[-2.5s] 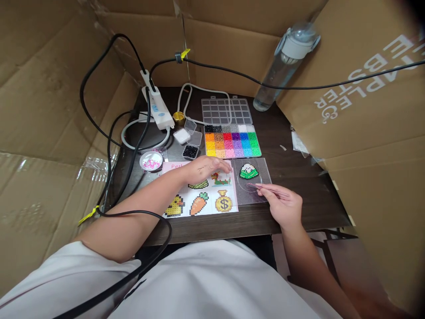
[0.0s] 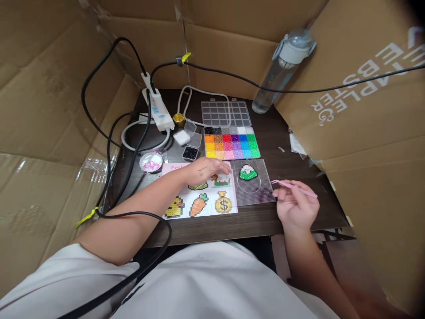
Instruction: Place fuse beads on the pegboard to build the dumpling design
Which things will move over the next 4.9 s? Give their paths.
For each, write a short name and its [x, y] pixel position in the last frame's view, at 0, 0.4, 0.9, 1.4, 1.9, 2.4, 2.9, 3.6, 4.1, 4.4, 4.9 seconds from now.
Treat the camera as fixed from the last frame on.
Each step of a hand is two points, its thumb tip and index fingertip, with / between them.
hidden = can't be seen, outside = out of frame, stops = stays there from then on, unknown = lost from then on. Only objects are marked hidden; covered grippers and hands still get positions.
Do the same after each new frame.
pink tweezers: [294, 186] [294, 181] [302, 181] [303, 177] [303, 176] [302, 176] [269, 191] [266, 189] [267, 190] [276, 186] [239, 130]
left hand: [219, 164]/[230, 177] [218, 164]/[230, 177] [217, 164]/[230, 177] [218, 164]/[229, 176] [218, 164]/[230, 177] [219, 164]/[230, 177] [219, 164]/[230, 176] [218, 163]/[230, 175] [219, 164]/[230, 176] [218, 166]/[229, 176] [223, 173]/[225, 182]
right hand: [293, 187]/[293, 182] [296, 180]/[294, 178] [317, 181]/[307, 180] [310, 179]/[309, 178] [312, 177]/[308, 177] [311, 179]/[306, 177] [259, 193]/[260, 189] [259, 189]/[255, 184] [260, 189]/[255, 185] [269, 183]/[265, 178] [231, 133]/[229, 132]

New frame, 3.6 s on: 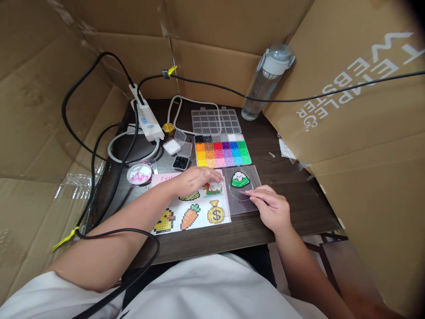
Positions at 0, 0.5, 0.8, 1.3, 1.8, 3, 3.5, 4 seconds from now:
pink tweezers: [258, 198] [259, 198] [268, 194] [228, 140] [223, 138] [224, 142] [228, 141] [231, 142]
left hand: [209, 174]/[222, 184] [209, 175]/[222, 185] [209, 176]/[221, 186] [214, 184]/[217, 192] [216, 186]/[216, 192] [216, 183]/[215, 191] [217, 184]/[219, 189] [219, 185]/[219, 191]
right hand: [251, 197]/[247, 193] [252, 197]/[247, 194] [261, 191]/[257, 187] [220, 143]/[219, 142] [214, 140]/[215, 141] [215, 141]/[217, 145] [219, 140]/[220, 143] [222, 141]/[222, 142]

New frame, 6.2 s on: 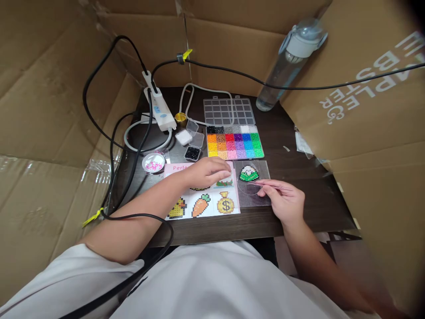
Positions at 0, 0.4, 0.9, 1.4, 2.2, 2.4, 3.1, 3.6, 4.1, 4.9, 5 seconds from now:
pink tweezers: [269, 185] [270, 185] [268, 186] [268, 185] [268, 184] [268, 184] [257, 188] [257, 185] [258, 185] [273, 189] [272, 188]
right hand: [263, 185]/[261, 182] [263, 184]/[260, 182] [260, 184]/[257, 182] [261, 183]/[258, 181] [261, 183]/[258, 181] [261, 183]/[258, 181] [253, 186]/[250, 182] [250, 183]/[247, 180] [252, 182]/[249, 180] [267, 187]/[263, 185] [265, 187]/[262, 184]

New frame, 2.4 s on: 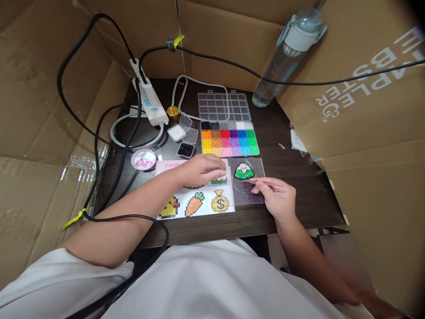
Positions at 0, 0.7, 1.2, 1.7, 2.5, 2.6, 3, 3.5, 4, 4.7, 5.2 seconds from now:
pink tweezers: [262, 182] [251, 186] [251, 183] [252, 183] [267, 187] [266, 186] [265, 186] [264, 186] [263, 186] [269, 186] [276, 184]
left hand: [224, 175]/[222, 180] [224, 174]/[222, 179] [224, 175]/[222, 180] [224, 175]/[222, 180] [224, 174]/[224, 180] [224, 174]/[224, 179] [224, 175]/[224, 179] [224, 175]/[223, 180] [224, 175]/[222, 180] [224, 176]/[223, 180] [218, 187]/[227, 180]
right hand: [255, 181]/[252, 179] [248, 185]/[245, 180] [244, 181]/[241, 178] [246, 180]/[243, 178] [261, 185]/[257, 183] [260, 185]/[256, 182] [258, 185]/[254, 182] [257, 184]/[254, 183] [257, 184]/[254, 182] [262, 184]/[259, 181] [271, 182]/[270, 179]

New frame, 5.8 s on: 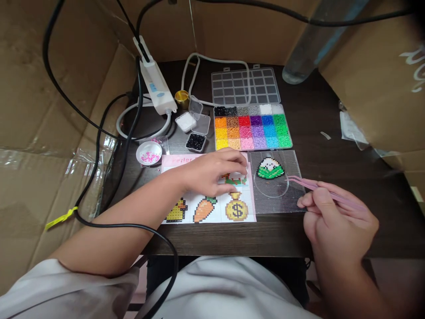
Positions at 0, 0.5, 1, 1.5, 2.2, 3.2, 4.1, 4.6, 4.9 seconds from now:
pink tweezers: [324, 191] [323, 192] [320, 190] [321, 191] [319, 191] [342, 132] [258, 116] stops
right hand: [316, 185]/[316, 183] [310, 185]/[311, 182] [309, 184]/[310, 182] [308, 185]/[310, 181] [308, 184]/[309, 181] [323, 129]/[310, 127] [248, 114]/[245, 117] [246, 115]/[245, 118] [245, 117]/[244, 119]

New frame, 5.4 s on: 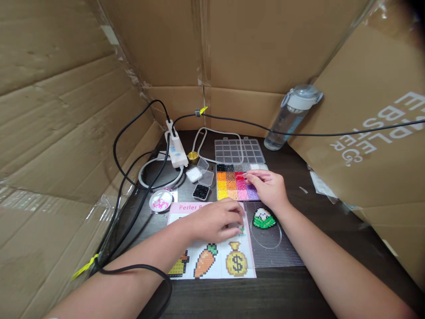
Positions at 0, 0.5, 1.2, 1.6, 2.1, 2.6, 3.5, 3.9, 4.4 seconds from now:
pink tweezers: [254, 175] [294, 213] [304, 233] [308, 228] [303, 237] [300, 236] [302, 250] [280, 257] [276, 263]
right hand: [246, 174]/[245, 175] [287, 209]/[285, 207] [293, 230]/[291, 228] [307, 227]/[307, 223] [291, 234]/[289, 232] [288, 234]/[285, 230] [304, 261]/[286, 249] [282, 257]/[275, 256] [289, 262]/[285, 266]

